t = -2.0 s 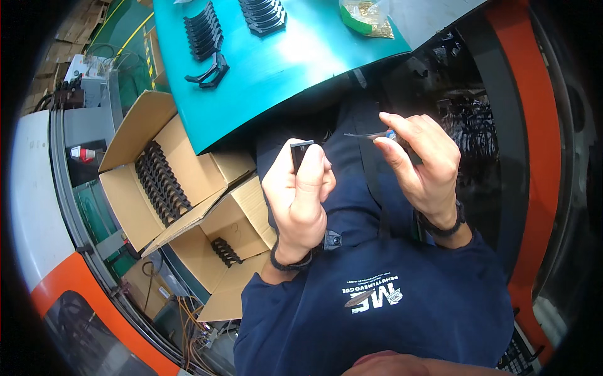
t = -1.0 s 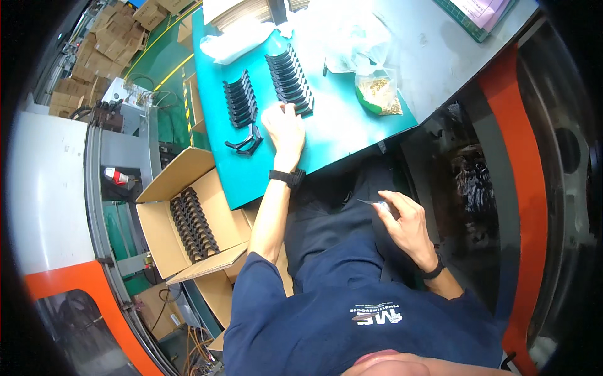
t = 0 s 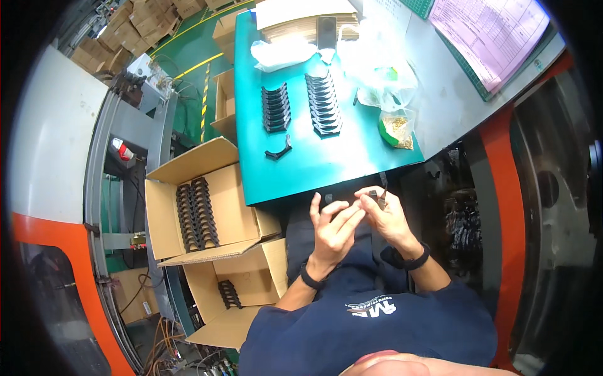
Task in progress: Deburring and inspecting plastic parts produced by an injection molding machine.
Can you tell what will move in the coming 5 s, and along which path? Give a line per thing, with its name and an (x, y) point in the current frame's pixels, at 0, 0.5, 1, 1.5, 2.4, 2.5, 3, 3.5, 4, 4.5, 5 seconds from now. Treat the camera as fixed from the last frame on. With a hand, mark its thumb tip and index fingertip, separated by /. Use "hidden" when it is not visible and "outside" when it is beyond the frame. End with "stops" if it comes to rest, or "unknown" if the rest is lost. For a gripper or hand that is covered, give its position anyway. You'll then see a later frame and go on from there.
small deburring knife: (383, 198) (400, 201) (403, 212) (404, 225) (395, 230) (394, 231) (391, 213) (390, 218) (378, 218) (377, 218) (389, 212)
curved black plastic part: (351, 202) (361, 222) (350, 225) (349, 220) (360, 221) (360, 218) (365, 212) (350, 225) (344, 229) (344, 228) (328, 228)
left hand: (353, 218)/(359, 210) (360, 232)/(336, 195) (349, 234)/(323, 199) (343, 225)/(336, 204) (355, 224)/(354, 195) (353, 220)/(350, 190) (361, 222)/(360, 204) (357, 226)/(354, 221) (361, 224)/(349, 221) (362, 223)/(349, 222) (337, 219)/(338, 227)
right hand: (364, 197)/(359, 196) (381, 199)/(368, 200) (378, 213)/(366, 202) (383, 231)/(371, 214) (366, 233)/(367, 213) (366, 230)/(368, 212) (375, 213)/(366, 220) (385, 221)/(394, 201) (371, 224)/(387, 209) (370, 224)/(385, 210) (383, 217)/(396, 204)

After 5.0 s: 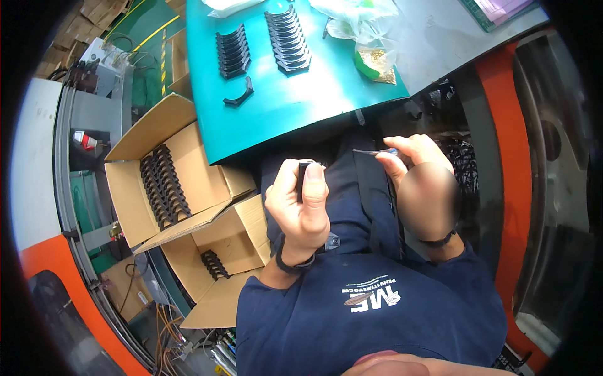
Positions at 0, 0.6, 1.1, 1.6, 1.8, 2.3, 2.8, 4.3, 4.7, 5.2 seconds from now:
small deburring knife: (383, 152) (384, 157) (385, 164) (381, 164) (378, 162) (371, 157) (395, 148) (385, 153) (379, 166) (371, 148)
curved black plastic part: (303, 179) (289, 152) (231, 76) (238, 74) (239, 79) stops
curved black plastic part: (242, 97) (242, 97) (242, 97) (242, 97) (242, 97) (267, 98) (379, 156) (336, 144) (337, 152) (355, 148)
left hand: (315, 164)/(318, 175) (294, 141)/(303, 146) (230, 89)/(227, 82) (236, 78)/(235, 73) (233, 83)/(228, 76) (266, 108)/(264, 103) (346, 153)/(334, 125) (333, 161)/(318, 128) (334, 168)/(317, 127) (351, 187)/(341, 159)
right hand: (376, 159)/(391, 142) (382, 160)/(390, 153) (388, 166)/(393, 163) (383, 166)/(387, 163) (382, 164)/(387, 162) (359, 156)/(365, 148) (370, 141)/(367, 151) (347, 171)/(342, 153) (341, 175)/(342, 152) (349, 152)/(335, 161)

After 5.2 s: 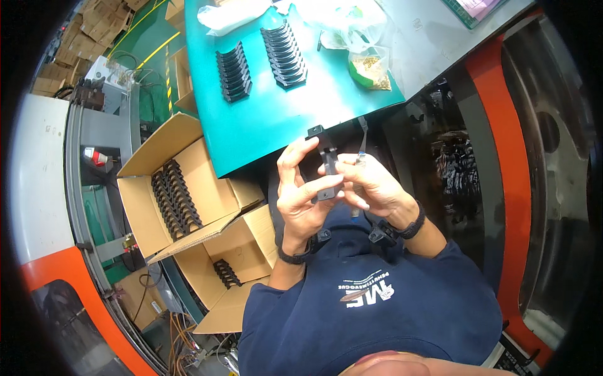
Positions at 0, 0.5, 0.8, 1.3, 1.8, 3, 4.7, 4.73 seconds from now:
small deburring knife: (361, 157) (368, 159) (340, 172) (337, 171) (341, 169) (359, 157) (376, 163) (376, 163)
curved black plastic part: (327, 164) (317, 176) (317, 169) (315, 167) (316, 168) (245, 106) (238, 104) (238, 104)
left hand: (342, 196)/(333, 169) (325, 179)/(325, 171) (320, 175)/(323, 167) (316, 171)/(323, 169) (319, 172)/(324, 171) (240, 113)/(242, 111) (287, 89)/(288, 72) (287, 89)/(287, 73)
right hand: (341, 163)/(328, 171) (362, 169)/(370, 136) (344, 179)/(353, 151) (340, 176)/(349, 151) (340, 177)/(350, 150) (371, 161)/(371, 155) (379, 163)/(381, 160) (379, 163)/(380, 160)

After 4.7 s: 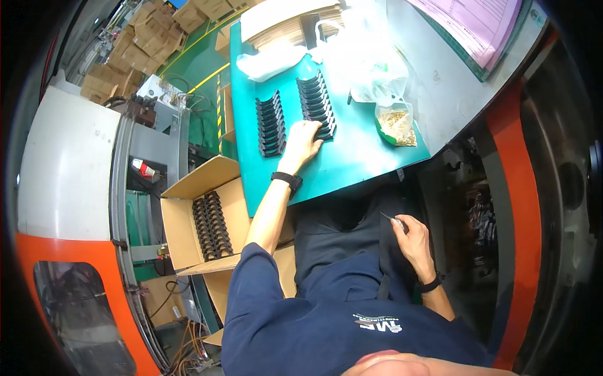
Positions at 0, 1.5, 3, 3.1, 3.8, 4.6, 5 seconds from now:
small deburring knife: (394, 221) hidden (403, 213) (404, 215) (400, 213) (393, 220) (388, 221)
stack of black plastic parts: (320, 119) (336, 143) (232, 232) stops
left hand: (319, 141)/(320, 125) (353, 161)/(338, 124) (234, 219)/(233, 247) (233, 220)/(231, 248) (232, 190)/(225, 193) (275, 154)/(272, 138) (277, 154)/(271, 139)

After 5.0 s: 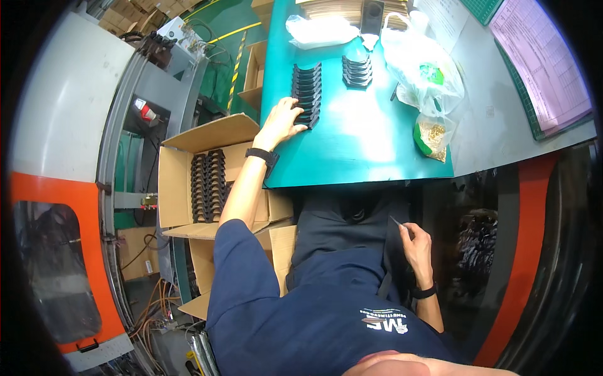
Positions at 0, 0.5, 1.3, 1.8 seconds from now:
small deburring knife: (399, 225) (400, 219) (390, 137) (394, 133)
stack of black plastic parts: (306, 109) (309, 110) (275, 79) (165, 305)
left hand: (303, 128)/(301, 111) (301, 129)/(320, 94) (283, 95)/(266, 50) (179, 299)/(136, 263)
right hand: (405, 226)/(407, 224) (404, 220)/(405, 218) (392, 143)/(392, 132) (395, 138)/(396, 128)

